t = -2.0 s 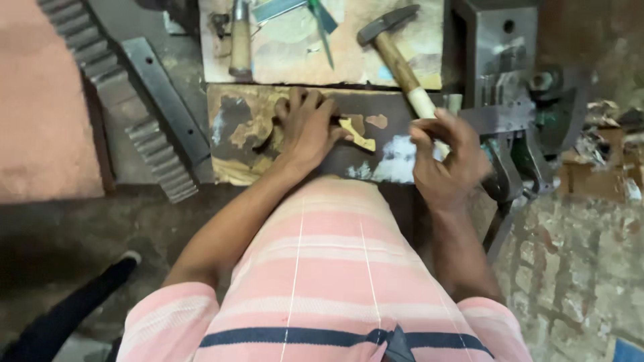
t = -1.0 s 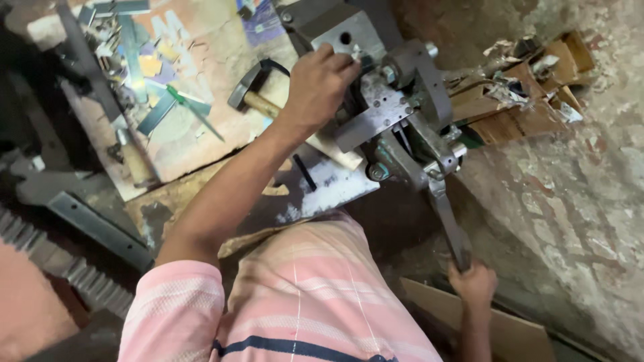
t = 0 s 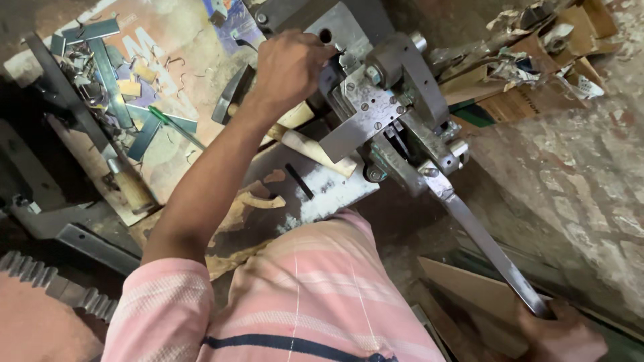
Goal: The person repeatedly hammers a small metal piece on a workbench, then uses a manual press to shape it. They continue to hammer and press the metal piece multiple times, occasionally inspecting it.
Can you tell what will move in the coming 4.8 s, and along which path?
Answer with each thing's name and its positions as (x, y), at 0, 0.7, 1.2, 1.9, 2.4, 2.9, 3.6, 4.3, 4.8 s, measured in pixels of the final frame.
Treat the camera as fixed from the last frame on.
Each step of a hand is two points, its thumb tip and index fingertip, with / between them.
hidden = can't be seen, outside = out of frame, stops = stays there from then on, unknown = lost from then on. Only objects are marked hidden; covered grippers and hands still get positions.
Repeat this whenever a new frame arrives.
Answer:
bent dark metal strip: (252, 46) (325, 51) (304, 54) (178, 256) (182, 263) (180, 274) (172, 223) (318, 54) (324, 42)
small curved wooden template: (264, 202) (264, 202) (264, 202) (208, 221) (189, 252) (193, 245) (219, 201) (260, 210) (260, 210)
long steel press lever: (485, 241) (475, 239) (452, 217) (381, 270) (381, 270) (381, 270) (381, 270) (457, 208) (476, 227)
left hand: (313, 62)/(331, 51) (308, 62)/(331, 57) (289, 59)/(305, 45) (186, 256)/(163, 236) (197, 257)/(181, 237) (193, 257)/(178, 244) (188, 218)/(158, 198) (315, 57)/(320, 45) (316, 57)/(324, 45)
right hand: (517, 288)/(539, 303) (502, 279)/(525, 295) (467, 258)/(488, 256) (220, 220)/(214, 203) (206, 245)/(185, 245) (216, 240)/(197, 241) (223, 204)/(217, 189) (460, 244)/(478, 242) (498, 273)/(515, 274)

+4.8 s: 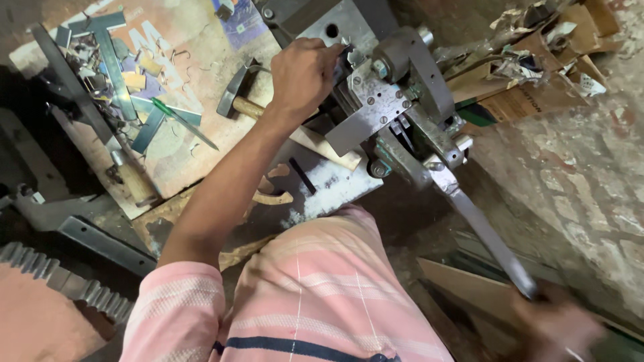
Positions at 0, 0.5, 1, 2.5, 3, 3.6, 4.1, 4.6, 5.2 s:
wooden-handled hammer: (296, 132) (296, 132) (296, 132) (296, 132) (296, 132) (296, 132) (242, 112) (242, 96) outside
bent dark metal strip: (340, 46) (271, 38) (321, 59) (190, 266) (186, 275) (180, 300) (123, 339) (139, 328) (165, 303)
small curved wooden template: (272, 198) (272, 198) (272, 198) (209, 237) (217, 232) (212, 226) (245, 176) stops
long steel press lever: (483, 233) (469, 227) (468, 233) (373, 281) stops
left hand: (332, 60)/(341, 49) (328, 63)/(337, 58) (317, 64)/(320, 59) (197, 263)/(179, 243) (188, 274)/(178, 265) (179, 286)/(150, 268) (155, 308)/(119, 328) (163, 311)/(147, 315) (171, 305)/(171, 304)
right hand: (506, 281)/(523, 281) (504, 278)/(527, 287) (491, 279)/(513, 282) (203, 253)/(186, 236) (207, 258)/(192, 246) (188, 259)/(177, 242) (205, 144)/(194, 118) (204, 111)/(218, 106) outside

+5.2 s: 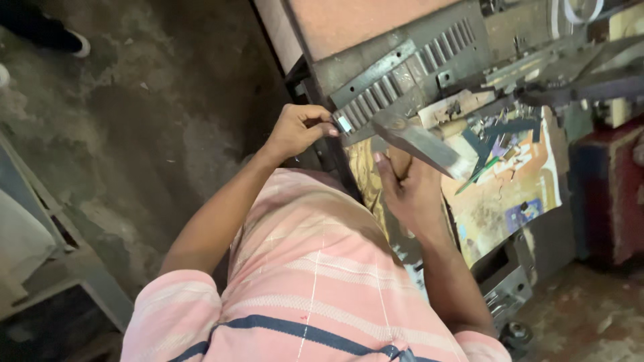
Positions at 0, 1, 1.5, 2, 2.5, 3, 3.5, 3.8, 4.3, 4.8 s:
wooden-handled hammer: (404, 161) (366, 131) (392, 156) (461, 233) (489, 242) stops
bent dark metal strip: (337, 123) (329, 109) (340, 121) (388, 177) (431, 195) (461, 225) (503, 238) (509, 243) (474, 246) (465, 235)
small curved wooden template: (397, 205) (397, 205) (397, 205) (397, 205) (397, 205) (428, 220) (458, 235) (467, 238) (460, 232) (461, 230)
left hand: (334, 129)/(331, 126) (337, 119)/(328, 116) (337, 124)/(332, 121) (390, 183)/(397, 165) (429, 207)/(435, 190) (469, 222)/(484, 212) (495, 242)/(513, 239) (503, 247)/(520, 245) (484, 240)/(510, 234) (473, 237)/(500, 222)
right hand: (379, 153)/(394, 143) (369, 141)/(374, 130) (387, 165)/(394, 149) (468, 205)/(478, 199) (444, 174)/(453, 169) (455, 232)/(470, 222) (487, 247)/(508, 240) (492, 251)/(514, 245) (479, 242)/(489, 232) (473, 231)/(482, 222)

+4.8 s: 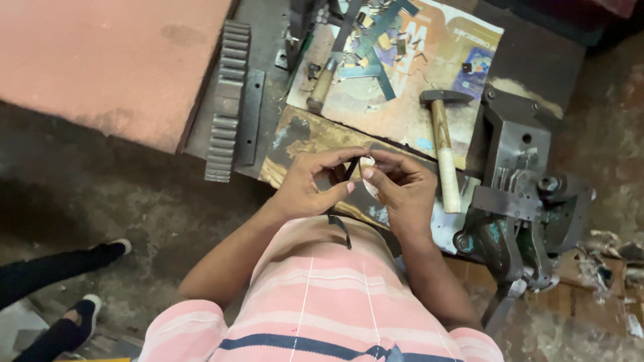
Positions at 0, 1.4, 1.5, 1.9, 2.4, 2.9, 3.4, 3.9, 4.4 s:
wooden-handled hammer: (443, 141) (438, 117) (443, 121) (304, 180) (269, 191) (450, 133) stops
bent dark metal strip: (340, 191) (219, 173) (232, 172) (231, 168) (233, 174) (202, 184) (256, 162) (319, 143) (321, 160)
small curved wooden template: (367, 174) (332, 170) (332, 170) (332, 170) (332, 170) (332, 170) (333, 144) (338, 144) (334, 159)
left hand: (351, 186)/(365, 152) (228, 177)/(224, 176) (238, 176)/(232, 174) (235, 172)/(229, 173) (231, 177)/(234, 178) (207, 188)/(207, 172) (270, 163)/(262, 140) (326, 151)/(334, 129) (324, 159)/(333, 146)
right hand: (366, 172)/(372, 155) (432, 112)/(451, 106) (434, 107)/(451, 108) (291, 186)/(299, 174) (272, 201)/(274, 189) (438, 127)/(454, 124) (332, 140)/(339, 129) (338, 154)/(360, 124) (337, 166)/(363, 131)

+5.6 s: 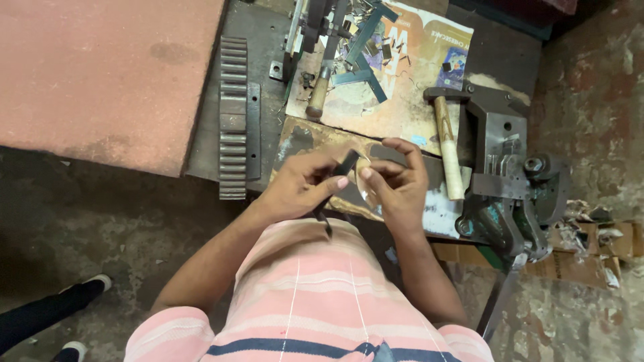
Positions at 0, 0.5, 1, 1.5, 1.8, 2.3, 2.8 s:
wooden-handled hammer: (446, 136) (446, 136) (435, 135) (335, 196) (278, 261) (268, 271) (278, 290)
bent dark metal strip: (330, 186) (264, 196) (188, 180) (219, 173) (240, 176) (255, 174) (261, 176)
small curved wooden template: (363, 176) (359, 156) stops
left hand: (342, 182)/(352, 160) (258, 175)/(259, 151) (209, 185)/(204, 176) (227, 186)/(221, 146) (246, 196)/(234, 153) (262, 198)/(252, 156) (265, 200)/(258, 158)
right hand: (365, 170)/(385, 144) (388, 147)/(394, 136) (429, 131)/(442, 130) (345, 199)/(333, 204) (261, 275)/(271, 271) (254, 288)/(266, 294) (257, 295)/(264, 296)

